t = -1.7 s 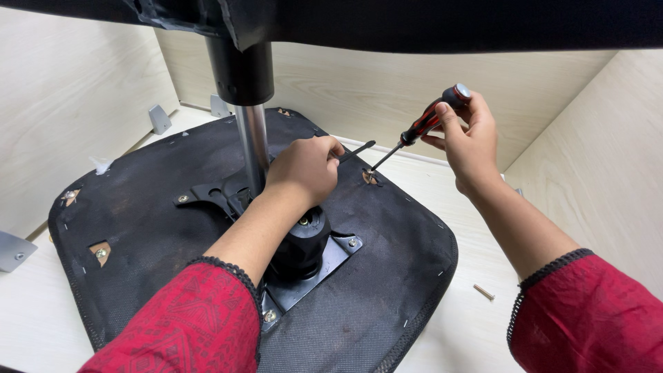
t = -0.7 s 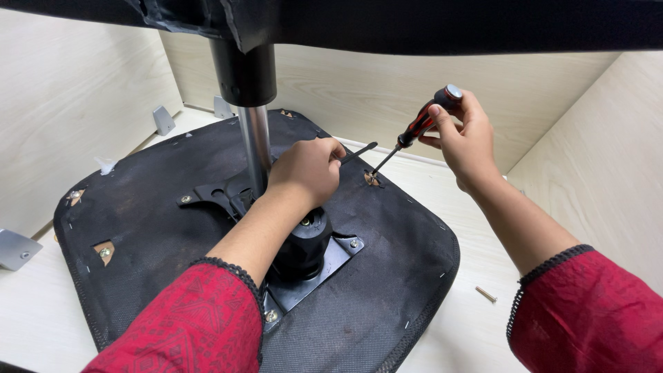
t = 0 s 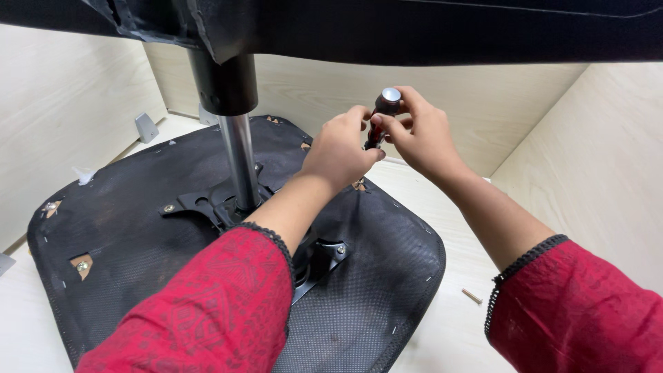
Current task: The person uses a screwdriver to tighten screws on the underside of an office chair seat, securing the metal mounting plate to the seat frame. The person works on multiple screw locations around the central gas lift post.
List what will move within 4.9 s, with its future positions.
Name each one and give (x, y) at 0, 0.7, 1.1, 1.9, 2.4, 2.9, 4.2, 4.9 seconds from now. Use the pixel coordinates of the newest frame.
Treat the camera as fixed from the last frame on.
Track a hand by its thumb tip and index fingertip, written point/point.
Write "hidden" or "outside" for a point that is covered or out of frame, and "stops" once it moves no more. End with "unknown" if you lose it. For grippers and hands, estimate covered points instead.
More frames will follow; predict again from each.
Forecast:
left hand: (382, 153)/(368, 120) (382, 130)/(370, 120) (383, 134)/(365, 120) (379, 141)/(367, 124) (380, 136)/(367, 116) (381, 142)/(364, 119) (385, 145)/(368, 128) (383, 148)/(367, 128)
right hand: (379, 117)/(385, 102) (377, 120)/(375, 93) (369, 128)/(378, 109) (367, 133)/(382, 115) (376, 132)/(371, 109) (366, 143)/(375, 108) (371, 136)/(382, 115) (369, 144)/(373, 121)

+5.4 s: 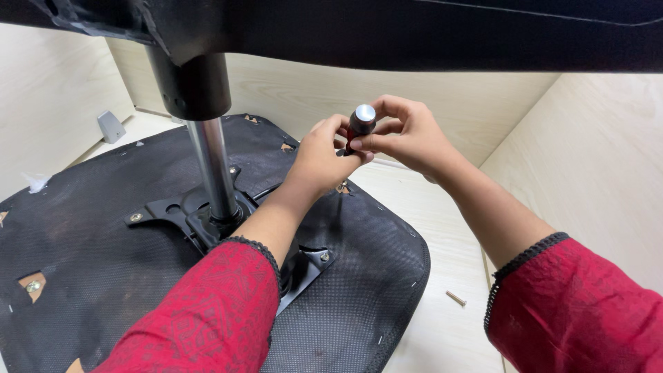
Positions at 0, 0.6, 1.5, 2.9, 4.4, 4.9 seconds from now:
left hand: (367, 155)/(354, 133) (368, 154)/(351, 136) (362, 150)/(350, 127) (363, 148)/(347, 129) (367, 148)/(343, 128) (357, 147)/(341, 116)
right hand: (357, 147)/(360, 123) (357, 149)/(359, 125) (356, 145)/(365, 124) (355, 141)/(354, 115) (354, 143)/(355, 119) (349, 153)/(348, 116)

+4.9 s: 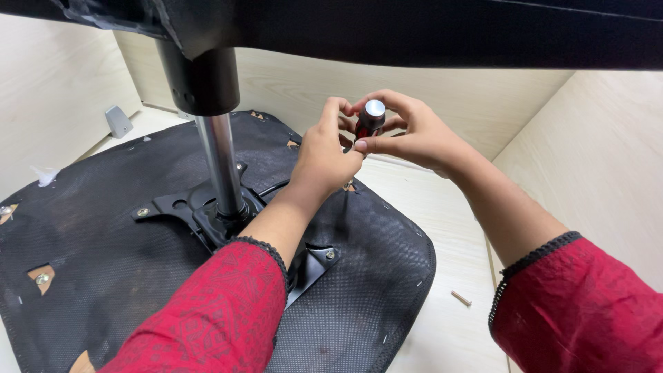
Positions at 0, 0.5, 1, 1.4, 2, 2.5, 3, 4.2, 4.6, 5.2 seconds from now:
left hand: (365, 145)/(350, 114) (375, 149)/(359, 126) (369, 144)/(356, 120) (368, 151)/(358, 127) (365, 146)/(354, 121) (371, 147)/(369, 115) (368, 142)/(360, 126) (370, 149)/(358, 132) (370, 149)/(362, 132) (367, 146)/(355, 133)
right hand: (357, 152)/(357, 115) (356, 142)/(371, 120) (364, 144)/(363, 120) (358, 142)/(372, 123) (369, 139)/(370, 115) (363, 135)/(385, 123) (363, 141)/(359, 111) (357, 143)/(373, 124) (365, 143)/(355, 114) (360, 140)/(362, 115)

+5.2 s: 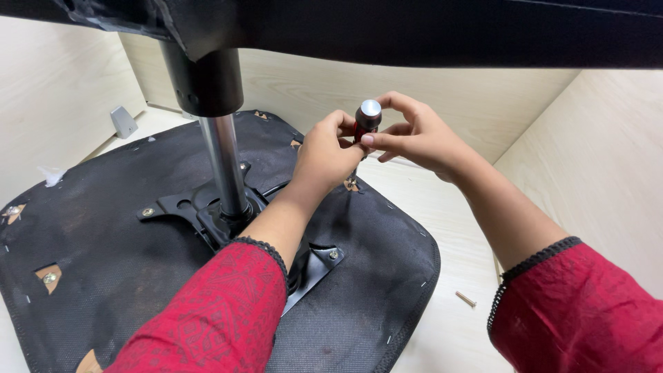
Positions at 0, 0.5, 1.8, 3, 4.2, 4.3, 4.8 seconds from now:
right hand: (363, 140)/(365, 115) (366, 138)/(372, 121) (370, 147)/(368, 125) (366, 143)/(375, 120) (360, 146)/(372, 123) (366, 147)/(364, 111) (362, 143)/(375, 126)

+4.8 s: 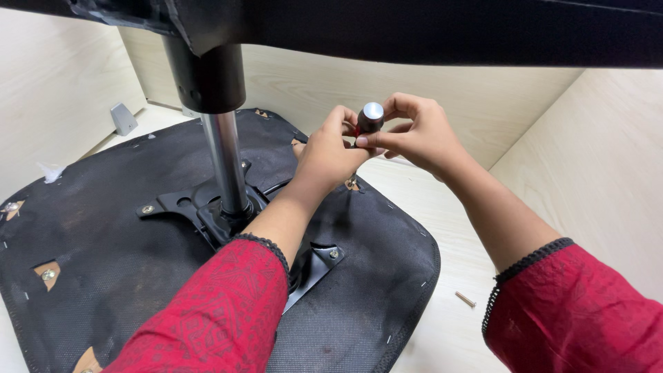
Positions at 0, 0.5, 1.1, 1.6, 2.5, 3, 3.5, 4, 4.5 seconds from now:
left hand: (382, 151)/(359, 128) (374, 143)/(364, 127) (373, 142)/(366, 125) (374, 139)/(367, 122) (383, 151)/(360, 124) (375, 140)/(363, 127) (381, 148)/(366, 124) (376, 140)/(363, 128) (376, 143)/(369, 118)
right hand: (363, 141)/(376, 124) (367, 136)/(364, 116) (368, 138)/(382, 121) (368, 133)/(369, 107) (365, 143)/(375, 119) (366, 135)/(361, 100) (362, 137)/(372, 113) (370, 135)/(364, 109) (373, 132)/(383, 118)

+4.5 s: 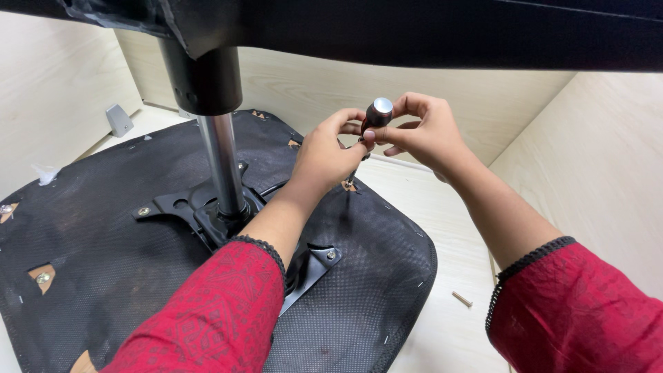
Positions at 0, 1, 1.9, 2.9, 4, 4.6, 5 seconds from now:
red and black screwdriver: (373, 123) (357, 128) (358, 127) (360, 125) (365, 126) stops
left hand: (374, 145)/(367, 120) (370, 142)/(360, 116) (367, 143)/(357, 124) (367, 144)/(353, 120) (368, 147)/(355, 122) stops
right hand: (371, 133)/(381, 120) (360, 139)/(367, 120) (357, 138)/(366, 119) (364, 137)/(366, 116) (360, 140)/(367, 118) (359, 141)/(368, 106) (358, 143)/(367, 117)

